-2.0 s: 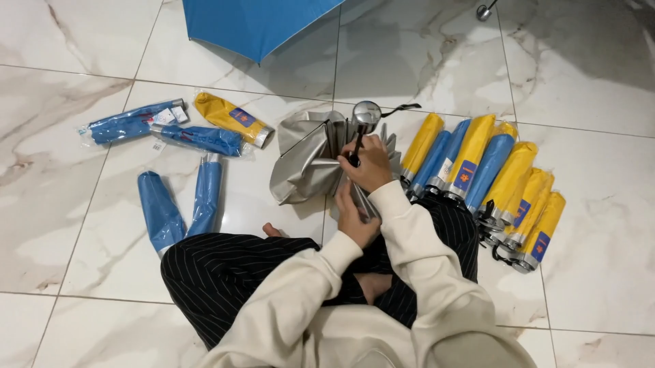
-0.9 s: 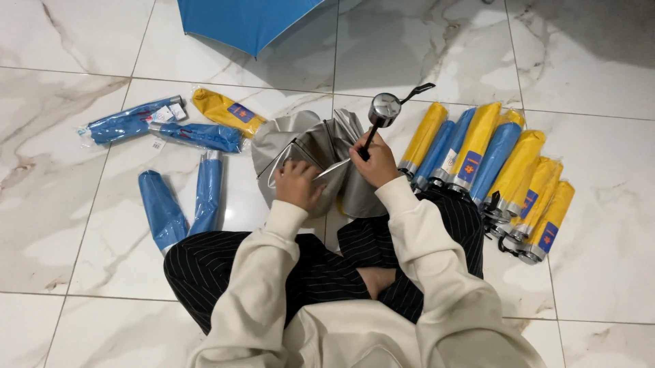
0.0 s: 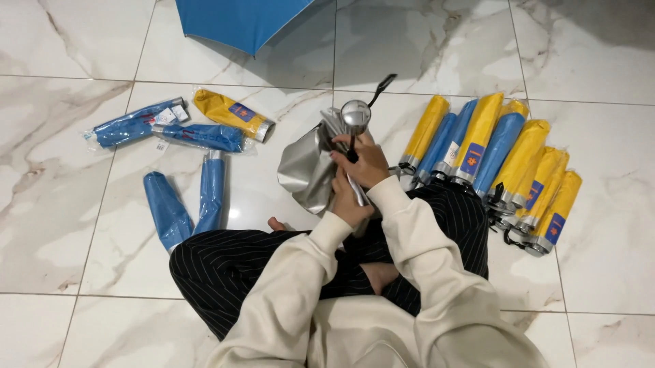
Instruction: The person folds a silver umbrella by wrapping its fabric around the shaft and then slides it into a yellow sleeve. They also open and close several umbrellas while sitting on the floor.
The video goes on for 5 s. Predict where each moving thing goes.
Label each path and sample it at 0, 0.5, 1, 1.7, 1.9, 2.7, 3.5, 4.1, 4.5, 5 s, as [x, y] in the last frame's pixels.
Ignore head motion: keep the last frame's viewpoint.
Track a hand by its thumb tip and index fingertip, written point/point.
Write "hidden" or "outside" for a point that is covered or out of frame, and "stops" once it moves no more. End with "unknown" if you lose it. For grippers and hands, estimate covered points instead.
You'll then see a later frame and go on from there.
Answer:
silver and yellow folding umbrella: [333, 164] [350, 161] [348, 167] [347, 165] [353, 163] [338, 167] [345, 165] [345, 168] [349, 170] [351, 167]
left hand: [370, 208]/[340, 165] [357, 181]/[360, 167] [302, 179]/[303, 170] [320, 183]/[320, 154] [308, 162]/[310, 161] [352, 183]/[340, 168] [304, 166]/[294, 148] [349, 181]/[342, 179] [333, 175]/[314, 133] [379, 197]/[349, 157]
right hand: [332, 153]/[335, 141] [357, 147]/[360, 145] [359, 151]/[361, 148] [360, 152]/[358, 148] [365, 147]/[363, 144] [343, 146]/[344, 132] [357, 145]/[360, 147] [356, 145]/[358, 143] [354, 150]/[358, 150] [355, 150]/[358, 150]

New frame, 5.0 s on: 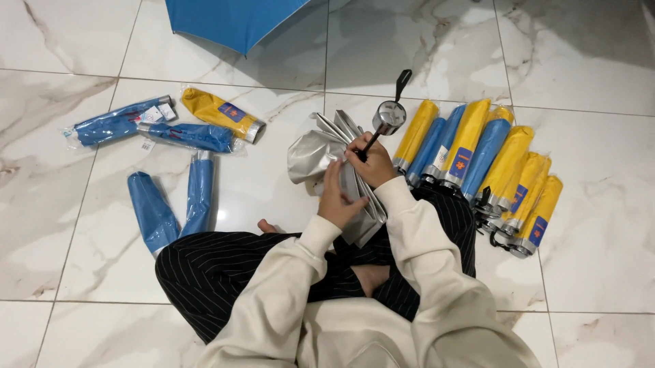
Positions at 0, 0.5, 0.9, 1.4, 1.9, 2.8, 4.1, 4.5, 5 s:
silver and yellow folding umbrella: [343, 170] [323, 168] [346, 171] [343, 172] [337, 170] [341, 170] stops
left hand: [371, 199]/[341, 160] [362, 189]/[365, 187] [345, 173]/[343, 149] [338, 201]/[336, 177] [292, 176]/[297, 169] [276, 165]/[287, 157] [313, 174]/[311, 163] [304, 166]/[305, 155] [296, 168]/[294, 167]
right hand: [346, 153]/[350, 153] [327, 149]/[330, 140] [348, 151]/[348, 146] [346, 148]/[345, 144] [346, 146]/[347, 142] [351, 142]/[353, 139] [358, 139]/[362, 137] [356, 140]/[359, 138] [353, 140]/[356, 138]

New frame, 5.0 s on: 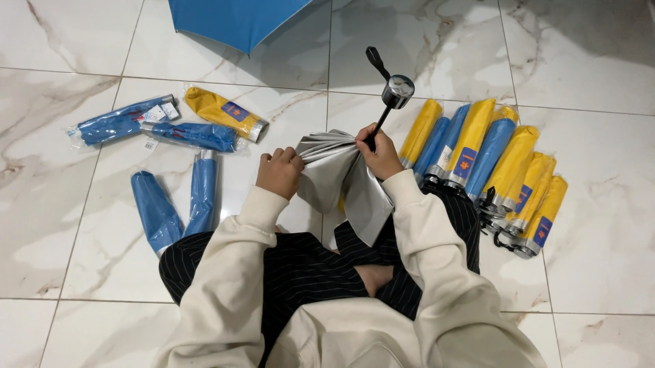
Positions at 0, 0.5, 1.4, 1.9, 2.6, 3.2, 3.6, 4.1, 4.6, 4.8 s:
left hand: [300, 168]/[298, 167] [304, 179]/[305, 179] [369, 210]/[371, 205] [340, 213]/[322, 171] [380, 210]/[381, 206] [340, 207]/[347, 155] [339, 216]/[348, 164] [324, 181]/[322, 175] [318, 186]/[317, 172] [321, 197]/[316, 175]
right hand: [357, 141]/[361, 138] [354, 140]/[356, 138] [357, 142]/[359, 140] [366, 144]/[370, 143] [385, 144]/[391, 145] [382, 157]/[390, 164] [383, 157]/[392, 168] [376, 159]/[380, 163] [356, 177]/[359, 162] [369, 175]/[368, 170]

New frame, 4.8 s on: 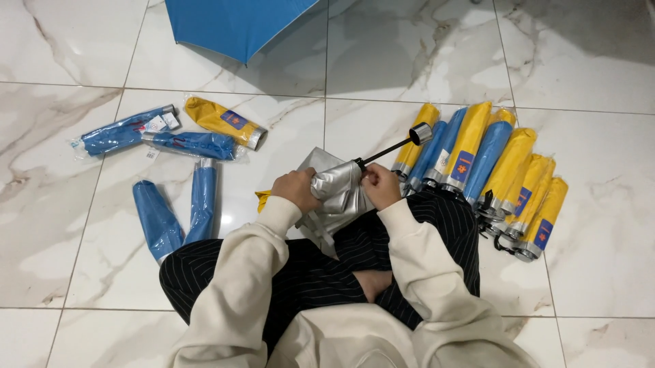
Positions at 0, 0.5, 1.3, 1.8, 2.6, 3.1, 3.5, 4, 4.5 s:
silver and yellow folding umbrella: [336, 184] [338, 198] [343, 205] [336, 219] [335, 219] [349, 203] [348, 182] [345, 186] [343, 192]
left hand: [317, 203]/[312, 182] [323, 219]/[323, 179] [320, 217]/[330, 187] [318, 237]/[325, 219] [323, 241]/[330, 221] [342, 239]/[338, 186] [318, 183]/[324, 173] [327, 214]/[328, 198] [317, 209]/[319, 198]
right hand: [366, 181]/[365, 175] [375, 181]/[368, 173] [367, 203]/[363, 198] [360, 216]/[348, 217] [353, 219]/[347, 212] [383, 191]/[390, 190] [376, 207]/[374, 182] [360, 191]/[359, 182] [360, 189]/[357, 184]

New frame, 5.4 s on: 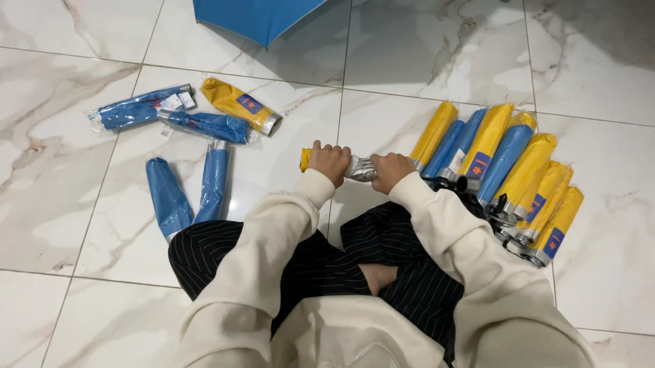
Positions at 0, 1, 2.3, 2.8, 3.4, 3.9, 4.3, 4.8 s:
silver and yellow folding umbrella: [362, 169] [371, 151] [365, 168] [363, 185] [364, 167] [364, 173] [361, 163] [367, 155]
left hand: [337, 169]/[340, 160] [343, 140]/[346, 139] [335, 166]/[359, 146] [341, 201]/[350, 182] [339, 172]/[341, 161] [332, 180]/[335, 167] [316, 177]/[318, 165] [325, 175]/[324, 162]
right hand: [377, 176]/[380, 171] [390, 153]/[389, 141] [385, 176]/[382, 165] [380, 182]/[373, 175] [386, 164]/[381, 157] [387, 167]/[382, 162] [412, 157]/[403, 141] [362, 170]/[343, 176]

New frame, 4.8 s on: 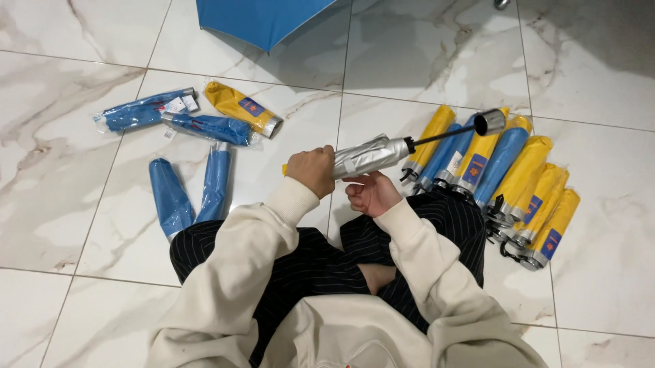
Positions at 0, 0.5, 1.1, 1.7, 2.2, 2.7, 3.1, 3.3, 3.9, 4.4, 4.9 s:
silver and yellow folding umbrella: [366, 157] [380, 185] [385, 223] [386, 237] [389, 244] [380, 217] [371, 211] [354, 177] [351, 181] [351, 192] [350, 179]
left hand: [326, 176]/[325, 163] [336, 198]/[341, 181] [341, 240]/[342, 228] [333, 252]/[345, 240] [334, 254]/[345, 245] [335, 237]/[337, 225] [326, 229]/[326, 221] [317, 197]/[319, 185] [317, 197]/[320, 186] [317, 207]/[319, 194] [314, 201]/[321, 173]
right hand: [362, 172]/[343, 178] [360, 167]/[356, 169] [356, 202]/[359, 196] [356, 216]/[356, 211] [365, 229]/[362, 230] [373, 195]/[353, 188] [371, 179]/[354, 192] [369, 205]/[365, 199] [403, 146]/[377, 148] [390, 170]/[385, 181] [383, 172]/[392, 172]

